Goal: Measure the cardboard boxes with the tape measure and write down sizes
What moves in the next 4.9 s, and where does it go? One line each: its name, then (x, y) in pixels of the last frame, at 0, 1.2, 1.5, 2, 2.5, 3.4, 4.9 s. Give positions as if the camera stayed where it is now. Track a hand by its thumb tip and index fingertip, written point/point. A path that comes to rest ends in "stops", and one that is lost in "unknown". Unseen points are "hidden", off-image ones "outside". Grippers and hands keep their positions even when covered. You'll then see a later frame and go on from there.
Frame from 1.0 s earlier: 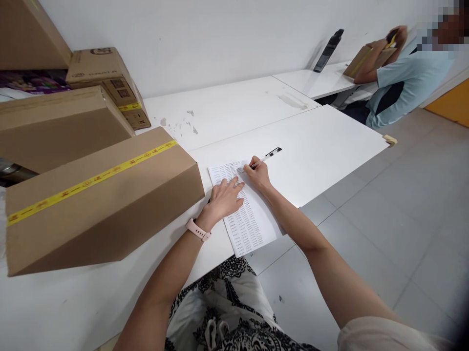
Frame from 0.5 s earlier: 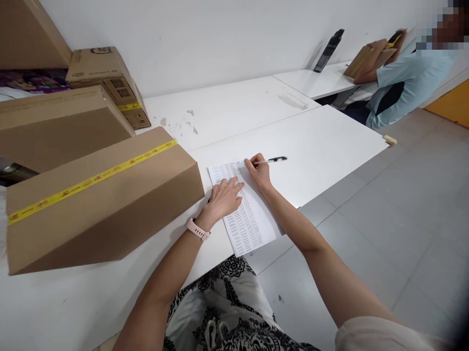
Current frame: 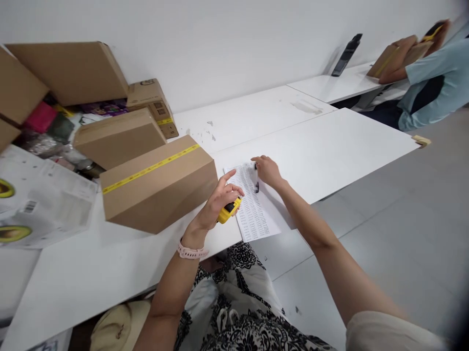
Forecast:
cardboard box with yellow tape: (160, 183) (160, 183) (160, 183) (160, 183) (182, 212) (174, 223) (174, 223)
yellow tape measure: (229, 210) (21, 262) (60, 278) (100, 290) (68, 282) (60, 261) (52, 259)
black and clear pen: (256, 180) (249, 189) stops
left hand: (239, 193)/(238, 172) (58, 242)/(75, 227) (90, 248)/(101, 248) (104, 264)/(108, 267) (80, 254)/(85, 255) (103, 246)/(97, 250) (91, 247)/(85, 254)
right hand: (258, 165)/(250, 162) (204, 132)/(211, 135) (194, 118)/(203, 125) (223, 152)/(219, 158) (208, 183)/(215, 170) (214, 178)/(216, 175) (207, 184)/(215, 176)

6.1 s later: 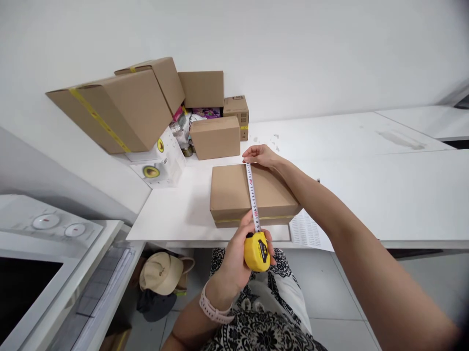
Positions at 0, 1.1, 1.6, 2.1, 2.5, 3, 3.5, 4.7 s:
cardboard box with yellow tape: (251, 195) (251, 195) (251, 195) (257, 192) (256, 192) (257, 174) (258, 169) (258, 169)
yellow tape measure: (256, 253) (264, 251) (257, 238) (228, 267) (212, 247) (225, 234) (246, 204) (248, 192)
left hand: (257, 220)/(256, 207) (261, 224)/(259, 208) (259, 214)/(256, 216) (224, 245)/(223, 250) (214, 222)/(207, 230) (231, 206)/(227, 212) (254, 189)/(254, 189) (254, 178)/(261, 178)
right hand: (245, 160)/(249, 154) (262, 164)/(257, 165) (247, 156)/(251, 153) (306, 200)/(302, 185) (298, 213)/(297, 199) (294, 172)/(301, 161) (285, 141)/(273, 139) (267, 150)/(256, 148)

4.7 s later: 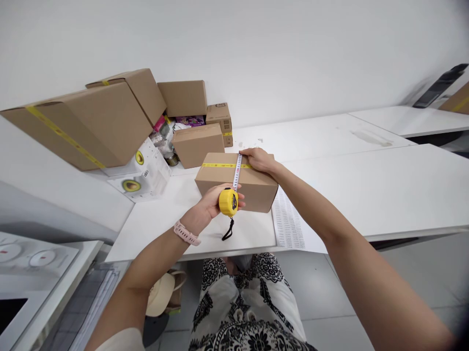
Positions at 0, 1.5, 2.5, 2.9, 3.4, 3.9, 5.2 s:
yellow tape measure: (229, 202) (230, 197) (231, 197) (229, 197) (261, 294) (237, 227) (258, 208)
black and clear pen: (299, 205) (299, 205) (299, 205) (299, 205) (305, 192) (332, 179) (318, 183)
left hand: (234, 188)/(241, 187) (235, 185)/(240, 186) (237, 185)/(239, 186) (236, 185)/(238, 184) (278, 268)/(274, 277) (244, 216)/(242, 221) (264, 195)/(261, 200)
right hand: (247, 158)/(237, 156) (249, 157)/(238, 155) (250, 157)/(238, 154) (258, 145)/(247, 138) (298, 193)/(306, 191) (324, 181)/(320, 175) (297, 181)/(302, 183)

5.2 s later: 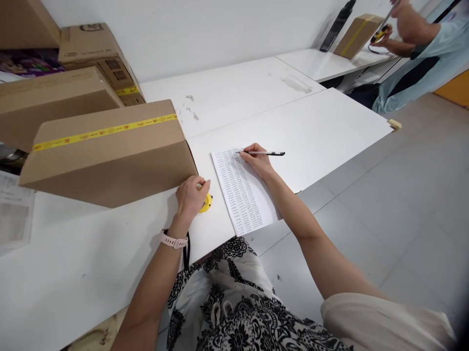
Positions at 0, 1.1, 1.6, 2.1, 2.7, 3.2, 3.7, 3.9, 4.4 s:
yellow tape measure: (204, 202) (214, 211) stops
left hand: (208, 182)/(206, 190) (224, 191)/(226, 193) (224, 191)/(224, 198) (224, 191)/(227, 192) (224, 191)/(226, 194) (223, 191)/(227, 186) stops
right hand: (241, 152)/(247, 154) (247, 156)/(254, 157) stops

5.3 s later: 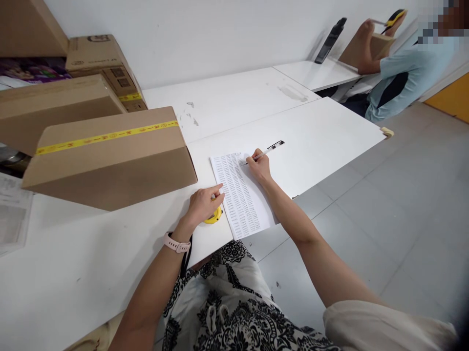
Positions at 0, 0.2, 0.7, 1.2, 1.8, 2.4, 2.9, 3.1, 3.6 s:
cardboard box with yellow tape: (112, 158) (112, 158) (112, 158) (112, 158) (112, 158) (112, 158) (112, 158) (112, 158) (128, 198)
yellow tape measure: (213, 214) (213, 215) (213, 215) (212, 214) (179, 245) (135, 328) (50, 267) (73, 260) outside
black and clear pen: (267, 151) (266, 151) (266, 151) (251, 166) (241, 196) stops
left hand: (222, 194)/(226, 194) (222, 195)/(226, 193) (222, 195)/(226, 194) (222, 195)/(225, 197) (174, 212)/(184, 216) (159, 317)/(166, 281) (75, 253)/(34, 207) (92, 251)/(80, 198) (24, 281)/(55, 232)
right hand: (249, 160)/(255, 161) (249, 160)/(255, 161) (249, 160)/(255, 161) (249, 154)/(245, 153) (208, 195)/(202, 194) (177, 237)/(180, 233) (217, 140)/(219, 150) (201, 150)/(203, 158) (196, 129)/(202, 142)

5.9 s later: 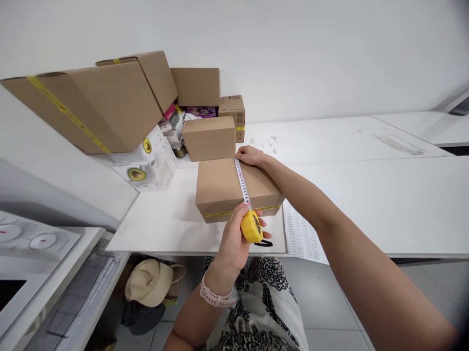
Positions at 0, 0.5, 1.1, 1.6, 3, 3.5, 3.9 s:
yellow tape measure: (251, 227) (187, 209) (165, 184) hidden (168, 182) (169, 182) (163, 175)
left hand: (249, 204)/(252, 205) (202, 195)/(211, 194) (185, 184)/(178, 188) unknown

